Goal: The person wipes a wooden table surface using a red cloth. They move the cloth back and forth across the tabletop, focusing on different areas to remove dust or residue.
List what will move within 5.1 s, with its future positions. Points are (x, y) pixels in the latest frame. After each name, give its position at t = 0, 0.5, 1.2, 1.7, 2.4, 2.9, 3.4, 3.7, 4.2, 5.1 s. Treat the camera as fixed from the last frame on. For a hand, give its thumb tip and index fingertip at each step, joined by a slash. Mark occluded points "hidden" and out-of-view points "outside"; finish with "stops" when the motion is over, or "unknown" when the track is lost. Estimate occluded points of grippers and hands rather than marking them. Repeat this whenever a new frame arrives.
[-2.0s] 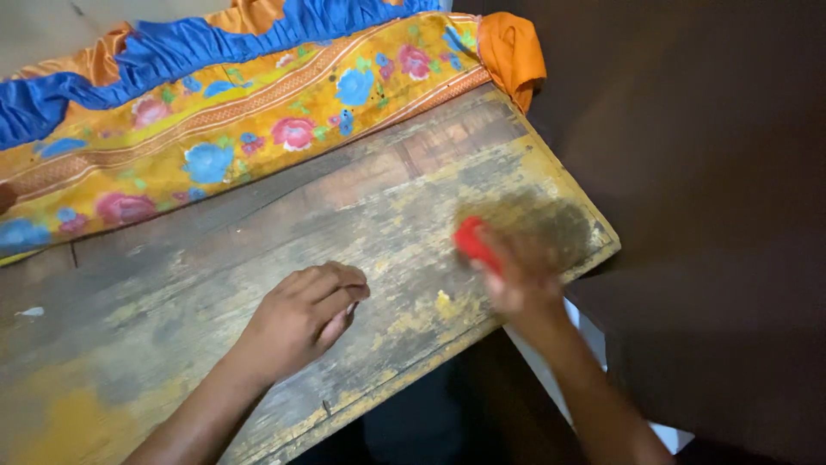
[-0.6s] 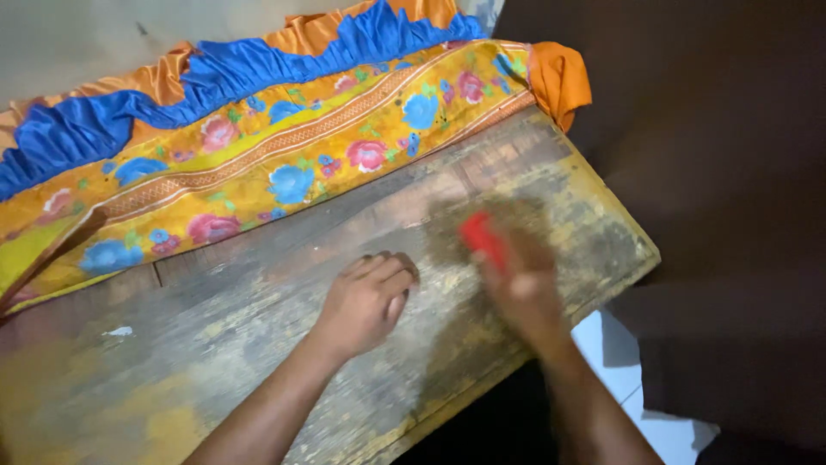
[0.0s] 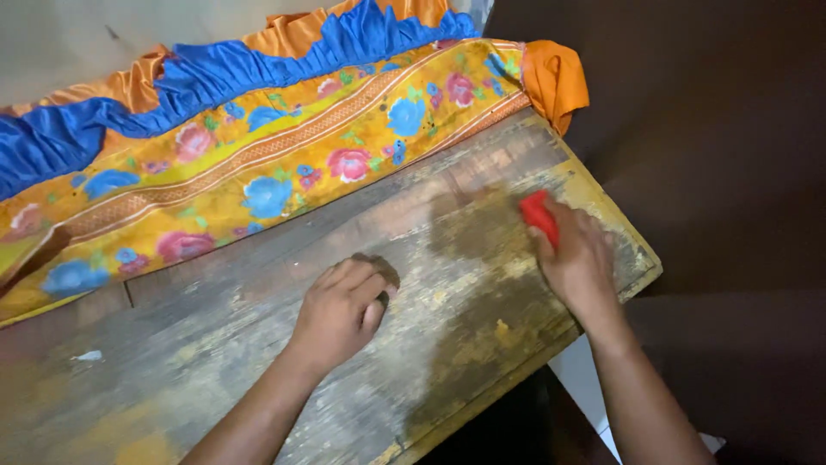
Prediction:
red cloth: (538, 217) (485, 236) (397, 272) (457, 246) (504, 226) (444, 252) (340, 283) (360, 268) (438, 258) (507, 230)
left hand: (382, 293)/(386, 298) (369, 281)/(372, 293) (353, 278)/(356, 284) (366, 286)/(367, 284) (361, 284)/(362, 286) (350, 285)/(353, 291) (292, 321)/(290, 331) (297, 320)/(294, 330) (334, 323)/(329, 324) (455, 268)/(465, 259)
right hand: (532, 231)/(546, 203) (480, 251)/(487, 223) (402, 288)/(392, 249) (454, 259)/(456, 225) (501, 240)/(507, 210) (442, 267)/(441, 235) (357, 305)/(337, 269) (367, 287)/(361, 258) (439, 270)/(433, 239) (512, 243)/(500, 203)

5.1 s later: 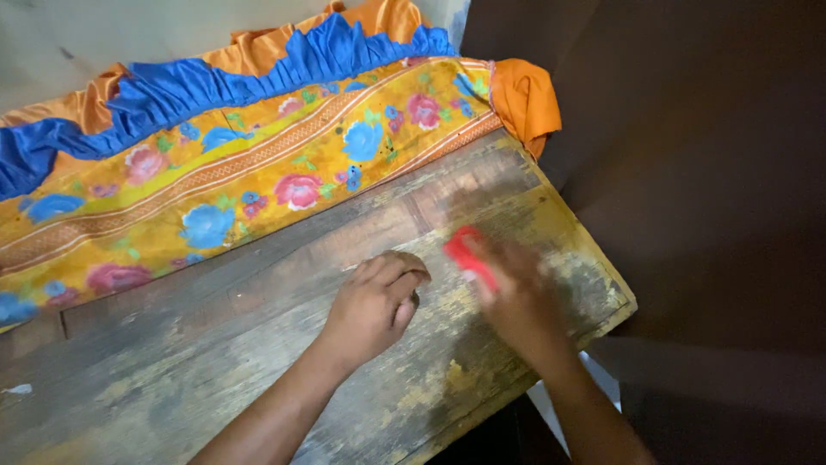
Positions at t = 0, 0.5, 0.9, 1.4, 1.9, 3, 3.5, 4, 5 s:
red cloth: (470, 256) (555, 207) (477, 255) (525, 231) (542, 223) (553, 204) (447, 252) (525, 219) (521, 232)
left hand: (412, 296)/(423, 286) (408, 292)/(416, 285) (405, 293)/(413, 286) (404, 296)/(410, 290) (407, 298)/(408, 293) (397, 283)/(408, 279) (389, 274)/(406, 268) (390, 279)/(405, 275) (389, 282)/(403, 284)
right hand: (476, 269)/(461, 228) (551, 219)/(563, 191) (480, 278)/(471, 239) (523, 244)/(524, 214) (535, 238)/(546, 212) (548, 221)/(557, 195) (452, 264)/(441, 237) (526, 221)/(524, 200) (516, 240)/(520, 208)

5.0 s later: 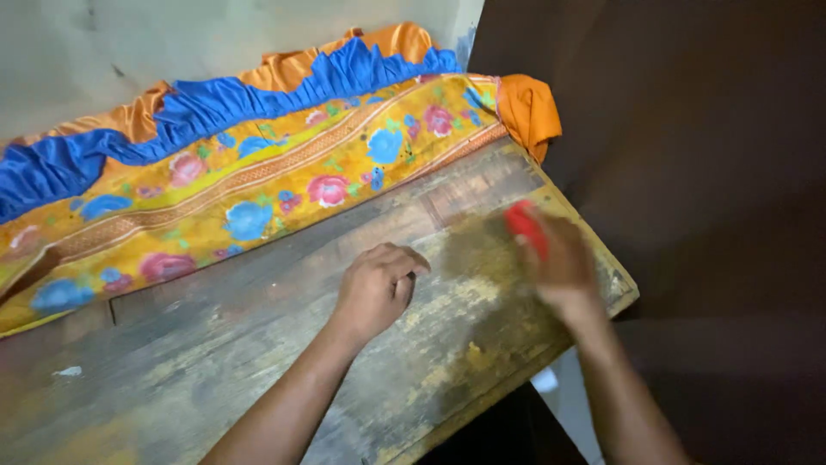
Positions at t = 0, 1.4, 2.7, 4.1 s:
red cloth: (525, 227) (467, 237) (566, 227) (472, 303)
left hand: (409, 272)/(421, 274) (422, 277)/(412, 285) (421, 281)/(401, 292) (442, 306)/(436, 313)
right hand: (522, 234)/(523, 205) (472, 253)/(465, 222) (562, 242)/(573, 215) (475, 323)/(463, 282)

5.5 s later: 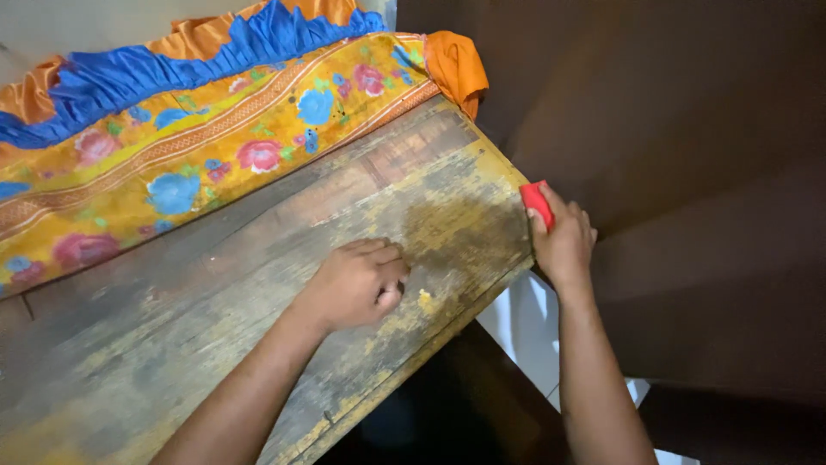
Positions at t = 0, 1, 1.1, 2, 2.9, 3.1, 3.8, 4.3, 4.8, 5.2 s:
red cloth: (536, 203) (496, 229) (449, 258) (405, 289) (440, 262) (490, 226) (371, 268) (366, 285) (365, 292) (378, 291)
left hand: (401, 287)/(391, 285) (393, 276)/(387, 272) (382, 278)/(370, 279) (364, 309)/(360, 312) (368, 308)/(357, 317) (373, 311)/(360, 319) (346, 283)/(347, 262) (365, 299)/(355, 265) (357, 312)/(343, 286) (376, 314)/(366, 282)
right hand: (533, 216)/(541, 187) (488, 241)/(497, 205) (448, 286)/(449, 249) (408, 310)/(396, 272) (441, 277)/(440, 247) (489, 235)/(494, 206) (376, 289)/(375, 259) (376, 295)/(362, 272) (376, 288)/(374, 278) (377, 280)/(379, 276)

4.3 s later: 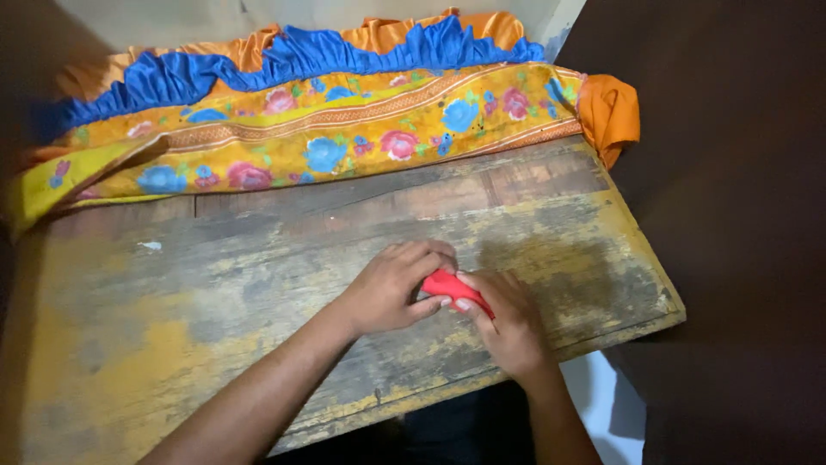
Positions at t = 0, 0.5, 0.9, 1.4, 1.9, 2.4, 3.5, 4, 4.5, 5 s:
red cloth: (454, 291) (450, 297) (462, 301) (477, 304) (428, 287) (276, 295) (266, 288) (99, 339) (203, 319) (75, 357)
left hand: (450, 303)/(452, 269) (436, 312)/(432, 284) (452, 321)/(453, 289) (466, 308)/(462, 289) (420, 298)/(407, 278) (292, 317)/(287, 291) (275, 322)/(273, 284) (124, 360)/(107, 341) (220, 343)/(212, 323) (101, 375)/(96, 360)
right hand: (459, 304)/(455, 277) (462, 297)/(463, 287) (465, 291)/(467, 288) (474, 286)/(475, 277) (479, 279)/(478, 269) (370, 330)/(365, 321) (335, 312)/(325, 305) (235, 318)/(230, 311) (255, 315)/(244, 309) (245, 337)/(238, 327)

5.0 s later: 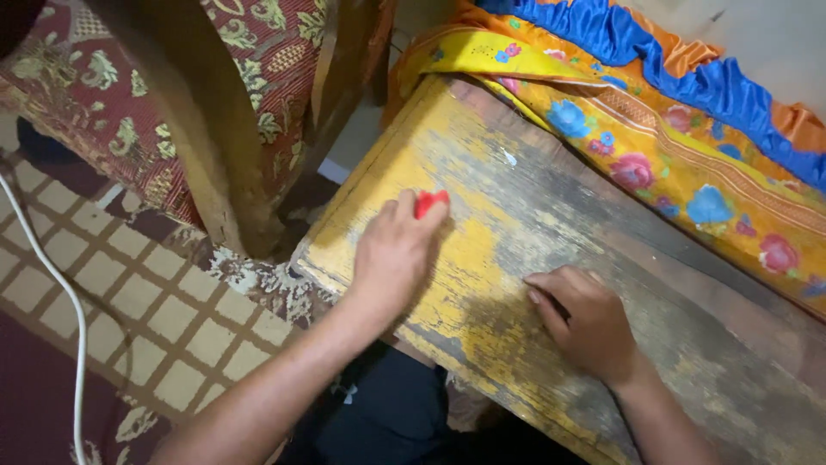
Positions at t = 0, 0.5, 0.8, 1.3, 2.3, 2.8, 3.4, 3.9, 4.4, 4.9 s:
red cloth: (430, 204) (507, 255) (433, 217) (365, 208) (504, 257) (421, 210) (355, 209) (383, 225) (386, 204) (494, 238)
left hand: (433, 231)/(438, 217) (511, 280)/(513, 272) (443, 231)/(437, 229) (379, 228)/(375, 209) (500, 277)/(501, 271) (437, 232)/(426, 223) (370, 220)/(370, 216) (399, 250)/(390, 234) (392, 232)/(391, 225) (501, 266)/(495, 258)
right hand: (529, 294)/(526, 279) (551, 287)/(547, 271) (546, 297)/(537, 286) (510, 317)/(501, 304) (575, 280)/(573, 267) (541, 312)/(535, 300) (533, 308)/(524, 299) (521, 316)/(514, 306) (542, 291)/(538, 281) (548, 289)/(547, 280)

